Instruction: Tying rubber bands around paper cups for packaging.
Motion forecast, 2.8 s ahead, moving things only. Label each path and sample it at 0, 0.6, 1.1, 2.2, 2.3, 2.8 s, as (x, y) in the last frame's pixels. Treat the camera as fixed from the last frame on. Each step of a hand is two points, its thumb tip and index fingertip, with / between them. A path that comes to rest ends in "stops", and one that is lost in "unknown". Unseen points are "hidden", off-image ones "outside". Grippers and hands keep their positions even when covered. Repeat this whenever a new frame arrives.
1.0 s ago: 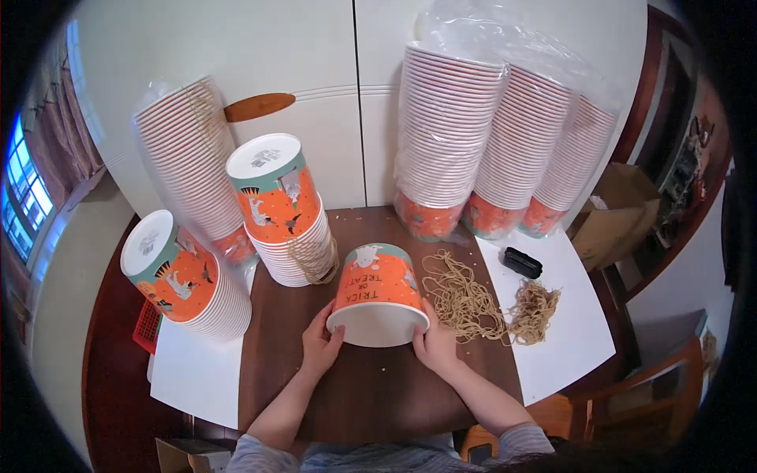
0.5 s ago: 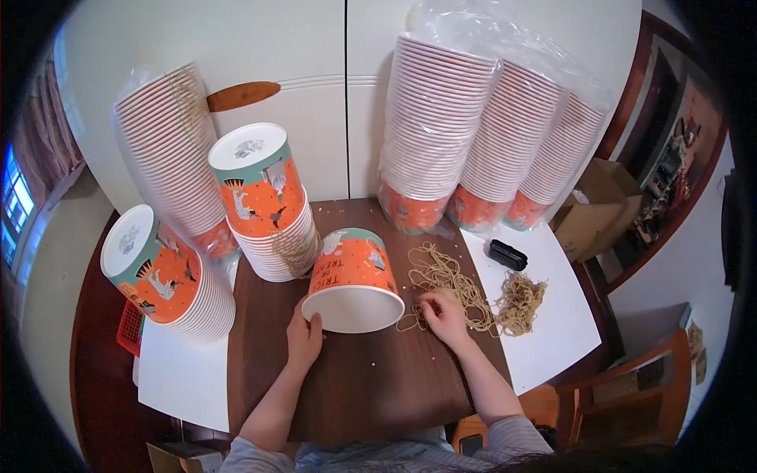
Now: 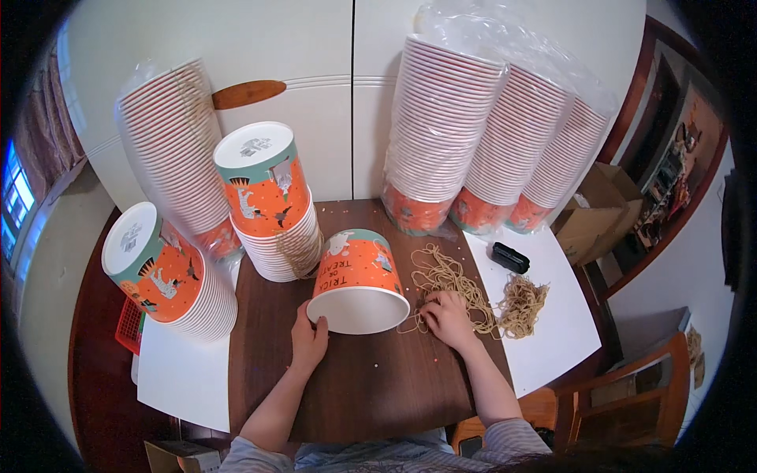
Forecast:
orange trick-or-treat paper cup: (358, 281) (368, 283) (378, 280) (388, 276) (395, 277) (397, 278)
thin tan rubber band strand: (413, 324) (429, 327) (365, 352) (338, 344) (342, 345) (345, 344)
left hand: (322, 318)/(314, 303) (346, 330)/(345, 315) (355, 330)/(362, 326) (343, 314)/(351, 315) (346, 317)/(350, 319) (352, 315)/(354, 315)
right hand: (428, 314)/(426, 310) (428, 314)/(424, 311) (370, 335)/(369, 325) (356, 323)/(356, 314) (360, 320)/(360, 313) (363, 314)/(364, 306)

